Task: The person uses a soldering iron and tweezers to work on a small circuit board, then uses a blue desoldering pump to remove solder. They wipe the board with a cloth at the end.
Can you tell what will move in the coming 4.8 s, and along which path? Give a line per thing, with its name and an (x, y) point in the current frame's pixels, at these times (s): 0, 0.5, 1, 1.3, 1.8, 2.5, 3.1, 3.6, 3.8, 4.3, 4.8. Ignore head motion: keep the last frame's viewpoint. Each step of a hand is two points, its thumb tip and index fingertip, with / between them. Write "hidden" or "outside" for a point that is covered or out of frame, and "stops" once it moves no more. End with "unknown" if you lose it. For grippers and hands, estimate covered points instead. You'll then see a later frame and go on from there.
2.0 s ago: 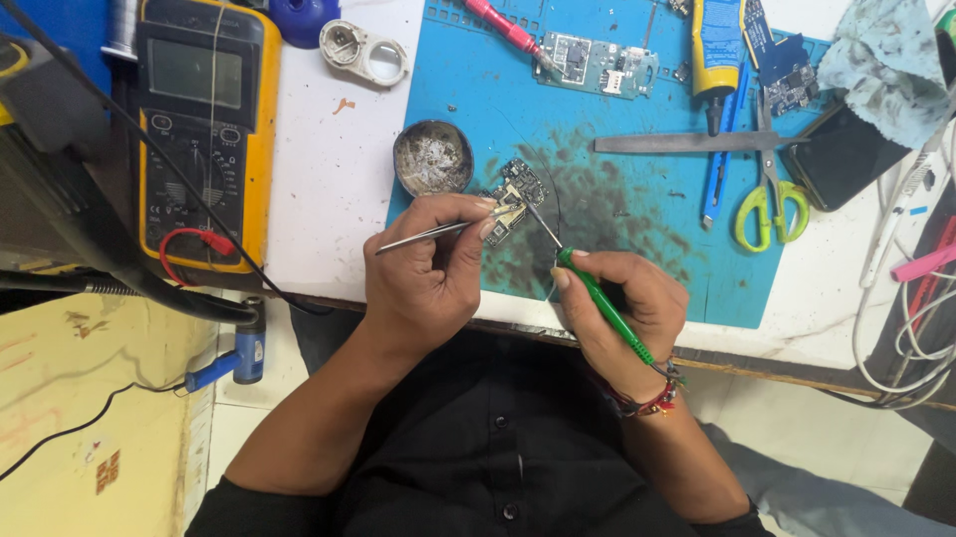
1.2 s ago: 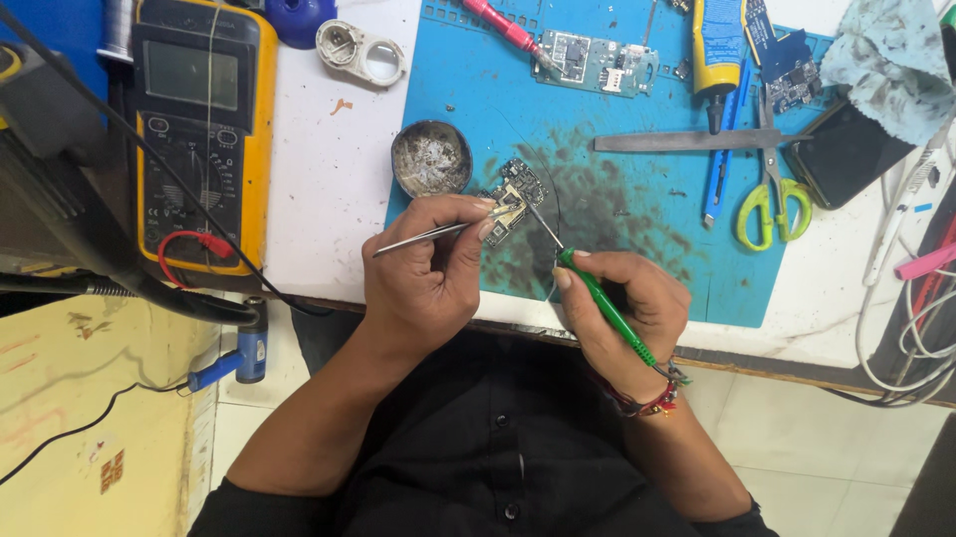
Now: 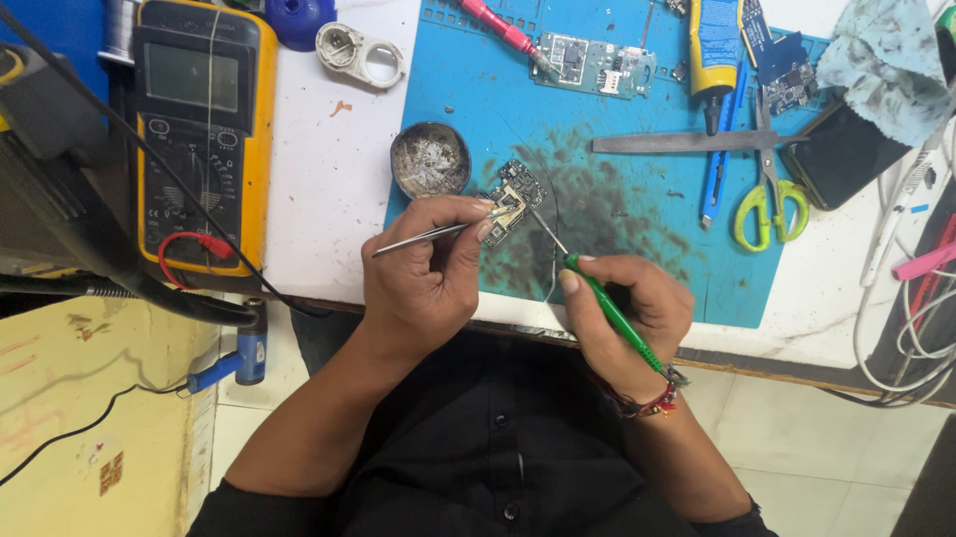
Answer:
small black circuit board: (512, 201) (510, 200) (509, 199) (512, 203) (516, 224) (524, 190) (513, 188) (512, 232) (512, 232) (512, 232) (530, 235)
metal tweezers: (436, 233) (435, 231) (434, 231) (436, 233) (425, 230) (421, 236) (409, 228) (366, 255) (408, 243) (381, 127) (323, 129)
green-handled soldering iron: (600, 294) (600, 291) (597, 291) (611, 302) (686, 429) outside outside outside stops
round metal tin of solder scraps: (430, 161) (430, 161) (430, 161) (430, 161) (430, 161) (430, 161) (430, 161) (430, 161) (433, 173) (422, 126) (428, 103)
white toothbrush: (907, 195) (907, 195) (907, 195) (907, 195) (907, 195) (907, 195) (907, 195) (907, 195) (907, 195) (944, 209) (594, 264)
left hand: (486, 222)/(477, 210) (486, 222)/(477, 207) (485, 220)/(477, 208) (487, 222)/(476, 210) (480, 229)/(475, 215) (474, 237)/(466, 212) (458, 229)/(450, 206) (393, 243)/(411, 249) (442, 238)/(424, 236) (405, 205)/(359, 158) (533, 269)/(522, 213)
right hand: (571, 274)/(585, 264) (574, 271)/(586, 259) (569, 272)/(582, 263) (588, 275)/(601, 265) (629, 367)/(634, 358) outside outside outside (918, 227)/(953, 211) (953, 231)/outside (605, 320)/(595, 271)

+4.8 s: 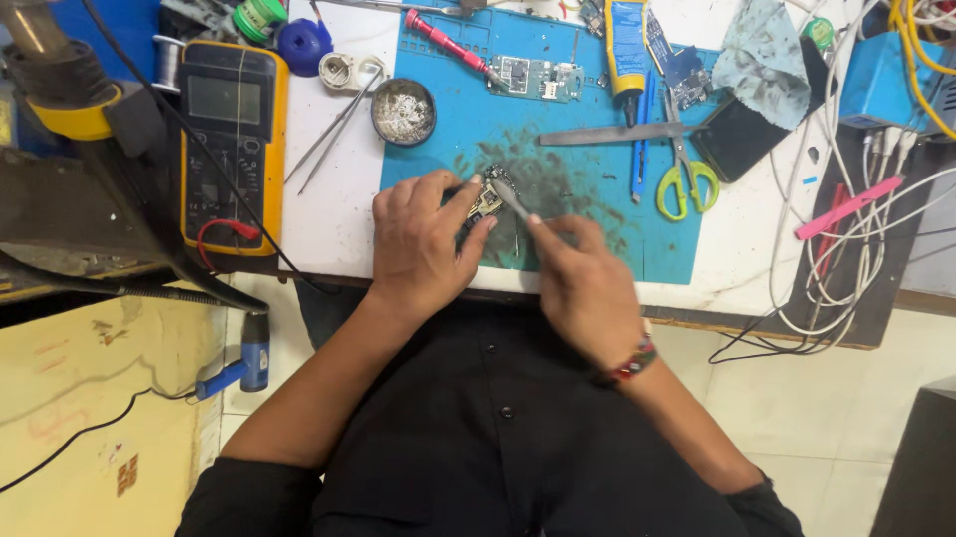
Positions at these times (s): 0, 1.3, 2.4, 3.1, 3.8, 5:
white toothbrush: (541, 228) (570, 256) (542, 240) (523, 226) (609, 135) (609, 135)
left hand: (489, 225)/(476, 182) (487, 212)/(473, 166) (486, 215)/(472, 169) (491, 221)/(477, 176) (488, 224)/(466, 161) (475, 229)/(464, 189)
right hand: (548, 260)/(534, 219) (563, 271)/(553, 231) (545, 267)/(523, 217) (535, 273)/(515, 218) (567, 327)/(570, 316) (600, 387)/(616, 375)

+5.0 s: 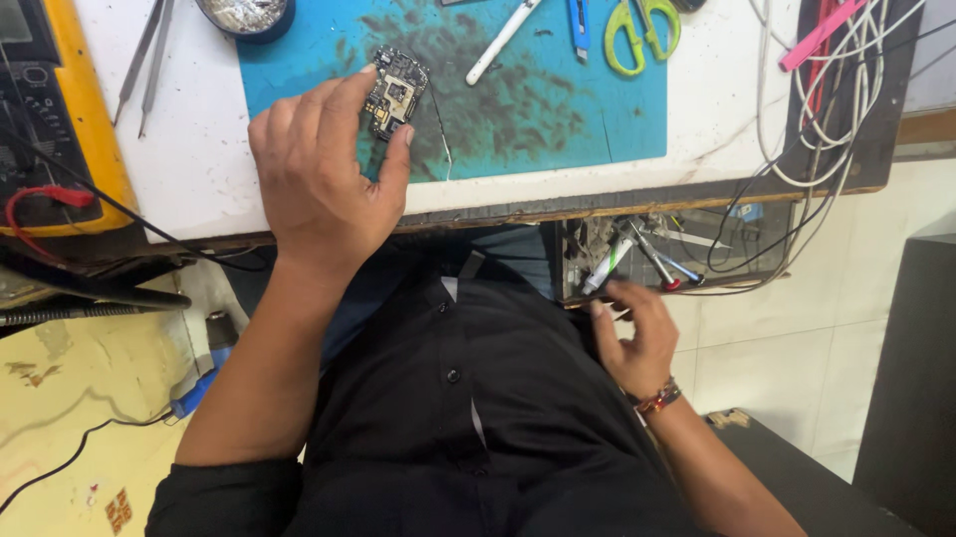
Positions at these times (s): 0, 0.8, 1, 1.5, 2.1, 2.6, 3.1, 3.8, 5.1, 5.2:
small black circuit board: (393, 92) (381, 92) (389, 88) (398, 92) (403, 77) (399, 73) (402, 84) (394, 91) (401, 86) (397, 67)
white toothbrush: (508, 30) (508, 30) (508, 30) (508, 30) outside outside (447, 97) (455, 133) (452, 117) (448, 95)
tool drawer: (672, 257) (669, 245) (674, 218) (651, 184) hidden hidden hidden hidden hidden hidden
left hand: (399, 136)/(366, 82) (402, 131)/(356, 67) (412, 127)/(363, 57) (420, 148)/(371, 23) (426, 135)/(358, 19) (422, 132)/(357, 16) (422, 131)/(374, 40) (418, 119)/(365, 26) (423, 123)/(377, 39) (419, 120)/(374, 40)
right hand: (598, 302)/(613, 286) (558, 301)/(569, 299) (560, 266)/(574, 262) (566, 220)/(573, 214) outside (574, 7)/outside (465, 151)/(451, 105) (467, 152)/(439, 97) (468, 157)/(442, 100) (474, 171)/(447, 111)

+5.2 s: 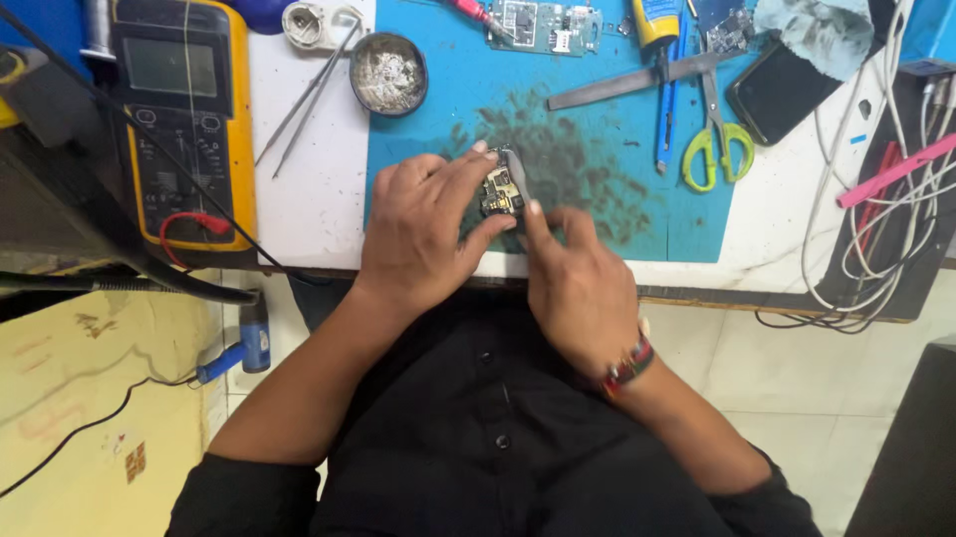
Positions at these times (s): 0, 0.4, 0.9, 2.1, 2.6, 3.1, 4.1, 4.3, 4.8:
white toothbrush: (536, 213) (553, 250) (675, 146) (687, 179) stops
round blue plastic tool: (264, 10) (264, 10) (264, 10) (264, 10) (264, 10) (260, 11) (454, 221) (461, 231) (473, 248)
left hand: (508, 229)/(488, 165) (509, 230)/(492, 163) (479, 222)/(487, 158) (410, 152)/(416, 102) (279, 70)/(287, 18) (267, 50)/outside (474, 247)/(456, 214) (477, 260)/(457, 234) (488, 273)/(471, 247)
right hand: (542, 274)/(531, 223) (549, 276)/(543, 233) (609, 197)/(611, 163) (522, 216)/(529, 166) (518, 219)/(536, 169) (519, 219)/(537, 168) (559, 206)/(564, 180) (538, 233)/(541, 193) (532, 249)/(540, 204)

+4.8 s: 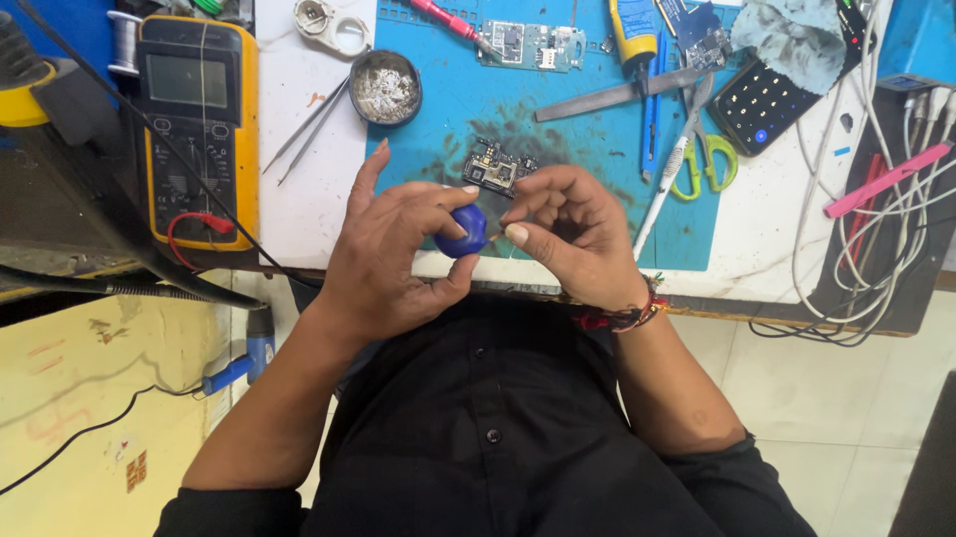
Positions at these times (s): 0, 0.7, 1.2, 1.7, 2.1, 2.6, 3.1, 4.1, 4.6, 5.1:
round blue plastic tool: (460, 230) (457, 227) (456, 229) (459, 234) (456, 234) (453, 223) (455, 232) (423, 203) (469, 385) (464, 189)
left hand: (473, 253)/(454, 223) (471, 249)/(453, 212) (465, 257)/(459, 202) (467, 261)/(459, 213) (466, 260)/(448, 222) (461, 245)/(441, 215) (464, 257)/(458, 203) (430, 229)/(400, 173) (459, 395)/(457, 338) (479, 205)/(471, 164)
right hand: (518, 232)/(524, 186) (511, 224)/(524, 219) (510, 235)/(526, 208) (517, 238)/(535, 222) (510, 238)/(539, 237) (522, 238)/(548, 214) (509, 239)/(539, 230) unknown

